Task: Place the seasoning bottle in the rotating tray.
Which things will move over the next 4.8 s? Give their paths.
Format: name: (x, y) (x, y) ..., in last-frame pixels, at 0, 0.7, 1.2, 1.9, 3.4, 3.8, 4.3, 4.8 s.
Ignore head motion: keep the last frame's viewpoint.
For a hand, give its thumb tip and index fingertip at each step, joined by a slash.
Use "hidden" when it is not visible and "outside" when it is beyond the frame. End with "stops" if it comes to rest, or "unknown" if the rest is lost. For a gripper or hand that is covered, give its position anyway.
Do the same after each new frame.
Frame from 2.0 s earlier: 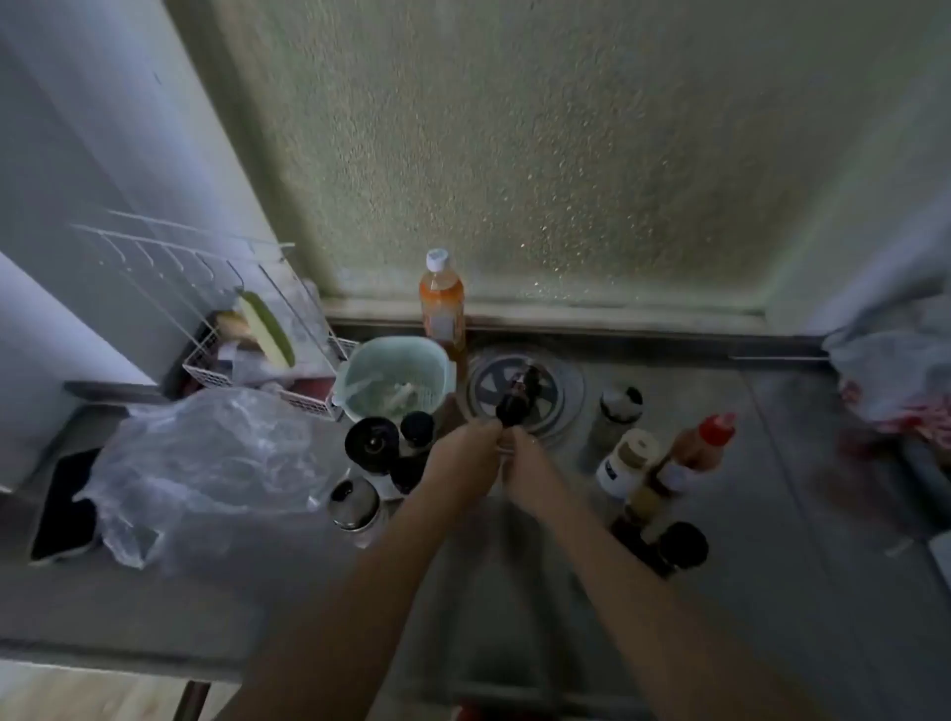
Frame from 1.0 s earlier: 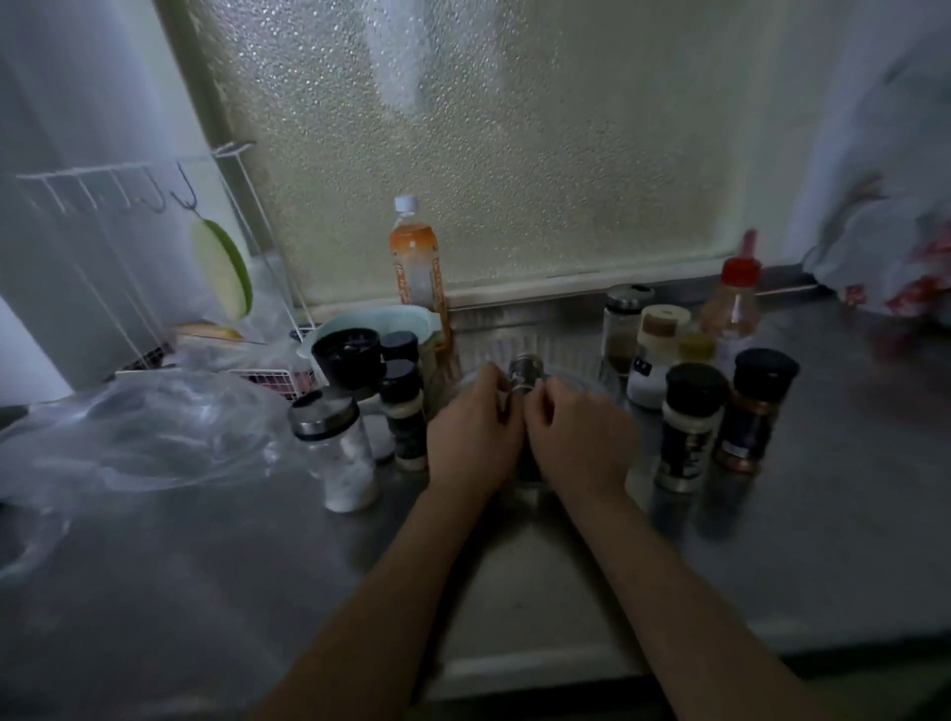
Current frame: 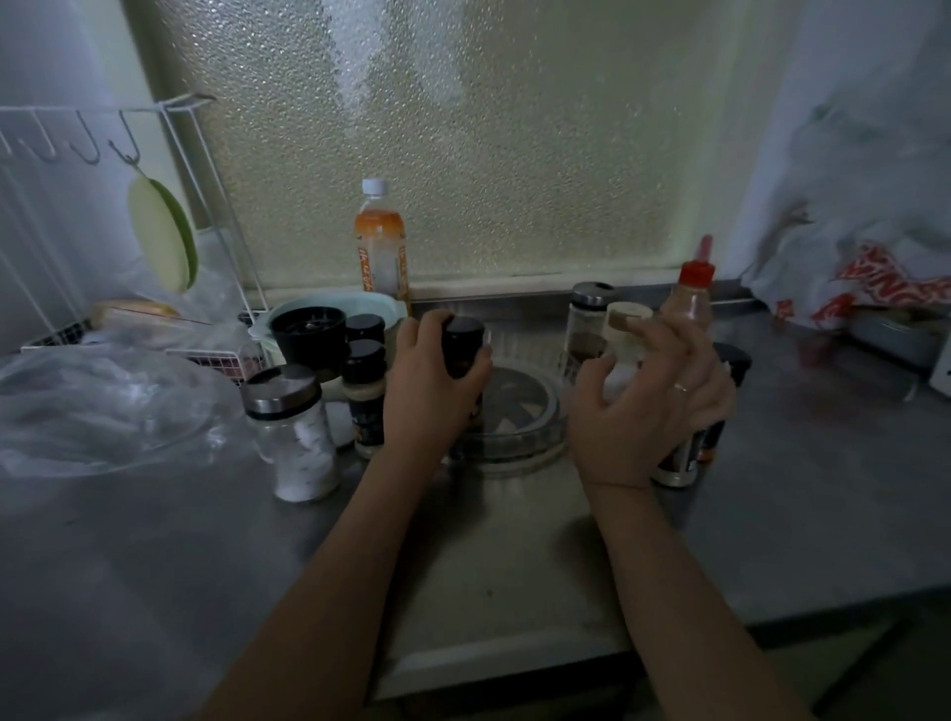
black-capped brown spice jar: (464, 372) (481, 372) (517, 317) stops
black-capped pale spice jar: (679, 453) (637, 379) (615, 361) (526, 370) (494, 384) (490, 378) (469, 375) (475, 383)
black-capped pale spice jar: (367, 397) (367, 397) (387, 372) (422, 328) (449, 365) (479, 306) stops
black-capped orange spice jar: (722, 404) (722, 404) (722, 404) (722, 404) (722, 404) (704, 386) (693, 350) (529, 390)
left hand: (485, 343)/(456, 316) (501, 361)/(462, 339) (411, 382)/(401, 348) (434, 321)/(402, 268) (439, 375)/(434, 350) (515, 404)/(429, 316) (491, 402)/(447, 332) (475, 395)/(450, 336)
right hand: (610, 359)/(636, 324) (608, 363)/(675, 317) (587, 346)/(628, 309) (506, 371)/(544, 328) (590, 359)/(593, 341) (655, 379)/(743, 351) (654, 348)/(731, 306) (542, 352)/(580, 306)

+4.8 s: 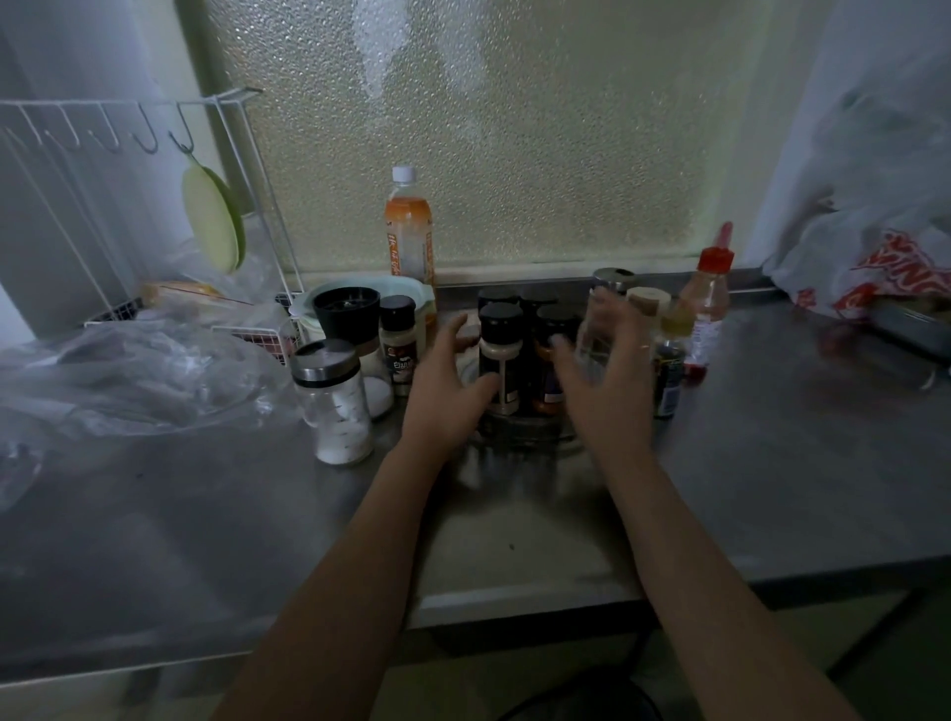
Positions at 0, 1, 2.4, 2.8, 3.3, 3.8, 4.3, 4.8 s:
black-capped pale spice jar: (501, 358) (512, 310) stops
black-capped orange spice jar: (553, 361) (532, 350) (532, 350) (532, 350) (532, 350) (532, 350) (532, 350) (559, 387)
slim yellow-capped bottle: (670, 361) (580, 344) (541, 314) stops
beige-lidded seasoning jar: (645, 315) (645, 315) (642, 324) (666, 294) (584, 338) (578, 346) (577, 330) (577, 330)
black-topped glass salt grinder: (355, 345) hidden (357, 318) (352, 337) (433, 312) (445, 311) (464, 334) (465, 320)
left hand: (500, 371)/(476, 317) (383, 326)/(382, 301) (377, 338)/(339, 311) (386, 332)/(341, 343) (472, 308)/(435, 287) (472, 309)/(454, 294) (495, 329)/(473, 299) (585, 421)/(556, 375)
right hand: (563, 331)/(601, 289) (566, 348)/(582, 325) (621, 337)/(658, 320) (635, 309)/(687, 278) (564, 343)/(579, 327) (595, 327)/(584, 347) (595, 325)/(586, 347) (642, 310)/(645, 293)

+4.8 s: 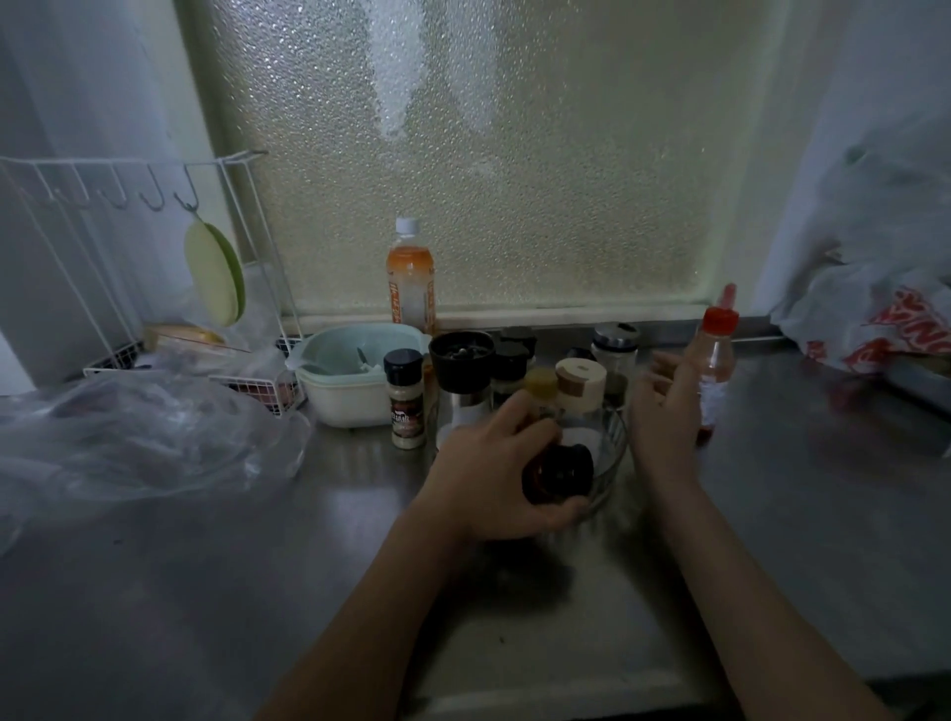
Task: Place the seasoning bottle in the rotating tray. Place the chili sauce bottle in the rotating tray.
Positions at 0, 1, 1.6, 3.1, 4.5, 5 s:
black-capped brown spice jar: hidden (544, 364) (559, 351) (550, 359) stops
black-capped orange spice jar: (553, 471) (480, 426) (480, 426) (480, 426) (480, 426) (476, 411)
small black-capped spice jar: (406, 398) (412, 359) (410, 384) (403, 350) (594, 378) (594, 378)
steel-lidded glass pepper shaker: (614, 361) (614, 361) (614, 361) (565, 345) (582, 338) (582, 338)
red-nozzled chili sauce bottle: (710, 372) (710, 372) (710, 372) (710, 372) (703, 369) (717, 346)
left hand: (583, 498)/(554, 443) (405, 364)/(389, 359) (432, 391)/(407, 407) (421, 370)/(400, 378) (417, 404)/(421, 391) (487, 409)/(454, 369)
right hand: (644, 372)/(647, 353) (541, 386)/(528, 348) (557, 375)/(549, 332) (576, 354)/(582, 308) (676, 342)/(735, 324) (717, 333)/(739, 322)

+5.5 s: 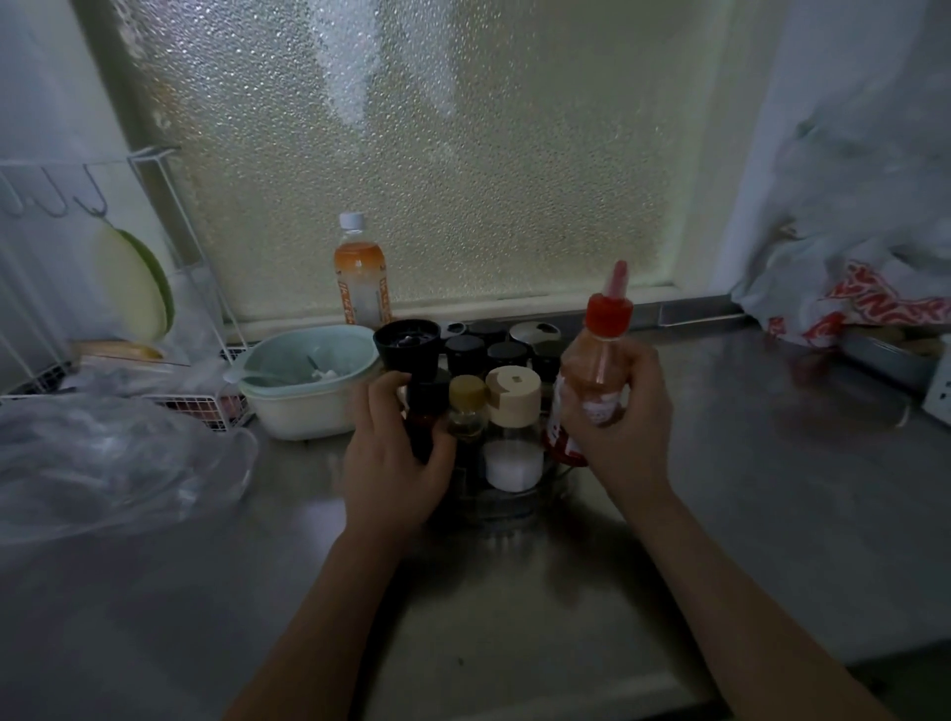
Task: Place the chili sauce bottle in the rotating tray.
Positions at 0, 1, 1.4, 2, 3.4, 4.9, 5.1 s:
black-capped orange spice jar: (425, 421) hidden hidden hidden hidden hidden (417, 439)
steel-lidded glass salt shaker: (455, 330) (455, 330) (455, 330) hidden (575, 374) (525, 334) (525, 334)
beige-lidded seasoning jar: (513, 428) (513, 428) (513, 428) (513, 428) (513, 428) (541, 411) (500, 369)
red-nozzled chili sauce bottle: (590, 387) (510, 388) (398, 380) (475, 408) (373, 412) (410, 418) (346, 409)
left hand: (445, 418)/(412, 378) (533, 424)/(479, 348) (455, 395)/(394, 361) (501, 435)/(446, 378) (404, 415)/(378, 397) (446, 436)/(405, 406) (389, 411)/(341, 398)
right hand: (563, 385)/(598, 349) (526, 345)/(513, 340) (478, 310)/(461, 281) (426, 326)/(423, 316) (563, 353)/(568, 311) (534, 409)/(570, 343) (512, 459)/(525, 476)

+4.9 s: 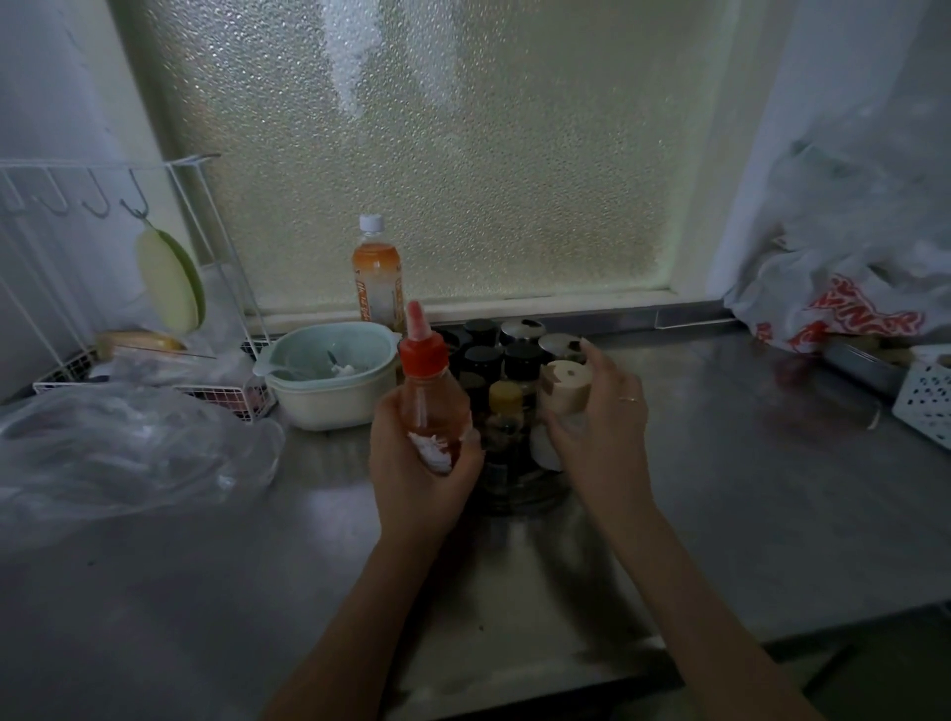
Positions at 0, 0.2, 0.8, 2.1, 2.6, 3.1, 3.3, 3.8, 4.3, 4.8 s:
black-capped pale spice jar: (478, 332) (478, 332) (478, 314) (429, 260) (319, 337) (317, 348) (313, 352) (305, 361) (327, 360) (343, 356)
beige-lidded seasoning jar: (560, 412) (531, 377) stops
black-topped glass salt grinder: (430, 361) (430, 361) (430, 361) (430, 361) (430, 361) (443, 416) (447, 423) (442, 193) (441, 319) (438, 378)
red-nozzled chili sauce bottle: (435, 413) (382, 405) (353, 361) (352, 377) (320, 384) (334, 388) (330, 390) (329, 396) (351, 395) (370, 397)
left hand: (469, 430)/(433, 403) (421, 407)/(379, 395) (388, 361)/(351, 347) (368, 348)/(368, 347) (298, 362)/(366, 344) (315, 358)/(376, 351) (310, 360)/(370, 352) (312, 360)/(361, 357) (332, 363)/(370, 360) (353, 369)/(389, 364)
right hand: (545, 407)/(579, 347) (525, 452)/(536, 467) (459, 305)/(452, 294) (433, 212)/(435, 200) (380, 239)/(393, 269) (419, 421)/(413, 356) (419, 426)/(405, 365) (415, 166)/(446, 128) (416, 303)/(426, 273) (413, 366)/(425, 331)

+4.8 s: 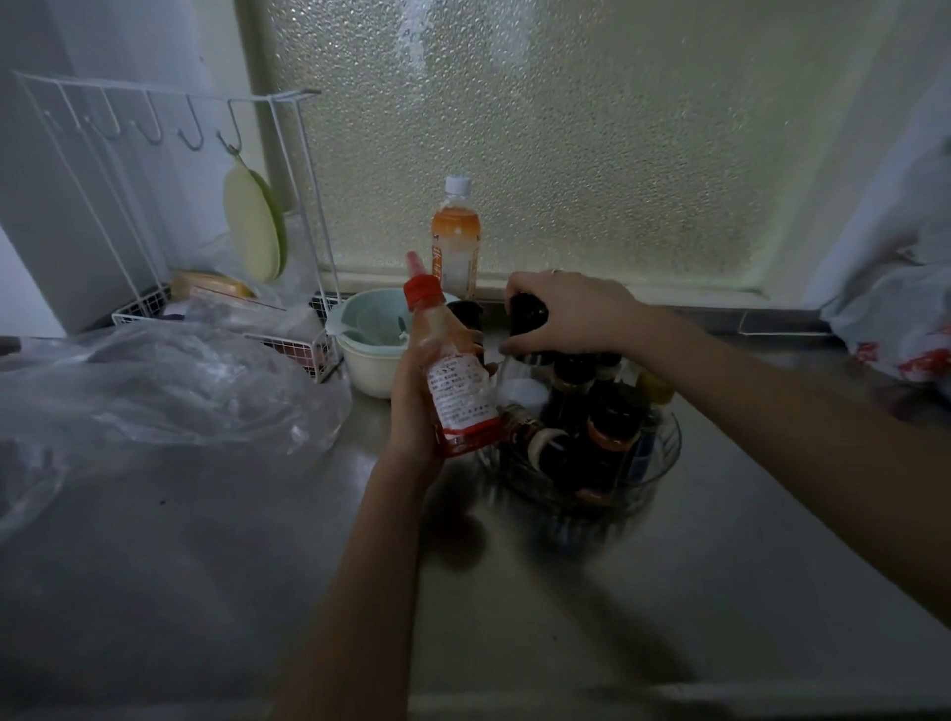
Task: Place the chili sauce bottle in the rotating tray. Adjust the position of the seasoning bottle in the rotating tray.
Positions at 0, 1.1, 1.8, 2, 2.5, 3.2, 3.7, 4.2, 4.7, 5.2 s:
black-capped pale spice jar: (538, 443) (576, 427) (589, 432) stops
black-capped orange spice jar: (608, 442) (608, 442) (633, 456) (626, 452) (610, 441) (636, 440) (716, 467) stops
slim yellow-capped bottle: (648, 416) (648, 416) (648, 416) (648, 416) (666, 409) (635, 364) (635, 364) (726, 352) (729, 447) (744, 518)
beige-lidded seasoning jar: (659, 361) (659, 361) (659, 361) (659, 361) (659, 361) (659, 361) (660, 390) (668, 373) stops
black-topped glass salt grinder: (525, 361) (595, 363) stops
red-nozzled chili sauce bottle: (452, 373) (499, 390) (512, 436) (512, 436) (516, 434) (499, 433) (503, 442) (516, 456) (517, 465) (527, 471)
left hand: (441, 342)/(473, 340) (513, 373)/(518, 362) (541, 432)/(541, 401) (538, 433)/(539, 416) (540, 436)/(548, 422) (523, 430)/(527, 412) (519, 447)/(538, 417) (525, 462)/(560, 414) (526, 473)/(564, 430) (537, 478)/(575, 450)
right hand: (496, 344)/(509, 308) (573, 384)/(585, 345) (602, 438)/(656, 347) (611, 454)/(679, 373) (636, 419)/(643, 365) (609, 448)/(643, 437) (657, 381)/(641, 335) (726, 330)/(764, 314) (752, 428)/(792, 413) (719, 438)/(727, 408)

